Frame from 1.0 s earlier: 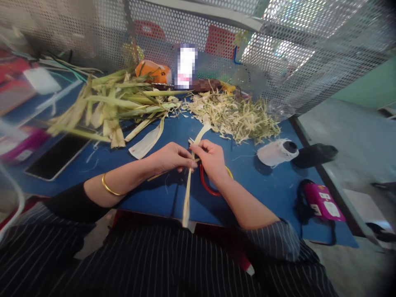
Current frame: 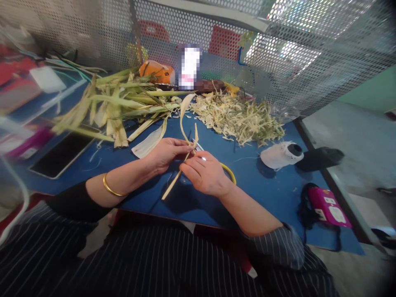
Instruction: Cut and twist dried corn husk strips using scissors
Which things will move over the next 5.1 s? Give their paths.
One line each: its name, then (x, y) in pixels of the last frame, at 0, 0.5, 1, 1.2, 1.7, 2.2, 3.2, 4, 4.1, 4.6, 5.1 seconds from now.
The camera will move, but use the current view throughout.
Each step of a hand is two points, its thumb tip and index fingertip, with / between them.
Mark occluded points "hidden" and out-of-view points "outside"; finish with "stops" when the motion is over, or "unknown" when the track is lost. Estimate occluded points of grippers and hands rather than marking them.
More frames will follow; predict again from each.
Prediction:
twisted pale corn husk strips: (189, 148) (188, 143) (189, 143) (190, 142) (194, 153) (196, 163) (191, 150) (195, 161) (195, 160) (192, 152) (189, 146)
left hand: (196, 149)/(195, 150) (196, 144)/(195, 144) (195, 143)/(192, 146) (192, 139)/(194, 143) (201, 154)/(197, 157) (201, 166)/(201, 169) (199, 148)/(194, 156) (201, 163)/(198, 169) (201, 164)/(198, 169) (198, 150)/(196, 156) (195, 148)/(194, 147)
right hand: (184, 168)/(183, 170) (190, 153)/(196, 153) (192, 158)/(203, 170) (198, 144)/(198, 158) (199, 143)/(200, 149) (193, 150)/(195, 153) (198, 150)/(196, 152) (196, 150)/(199, 156) (196, 149)/(199, 156) (201, 147)/(198, 150) (187, 161)/(183, 159)

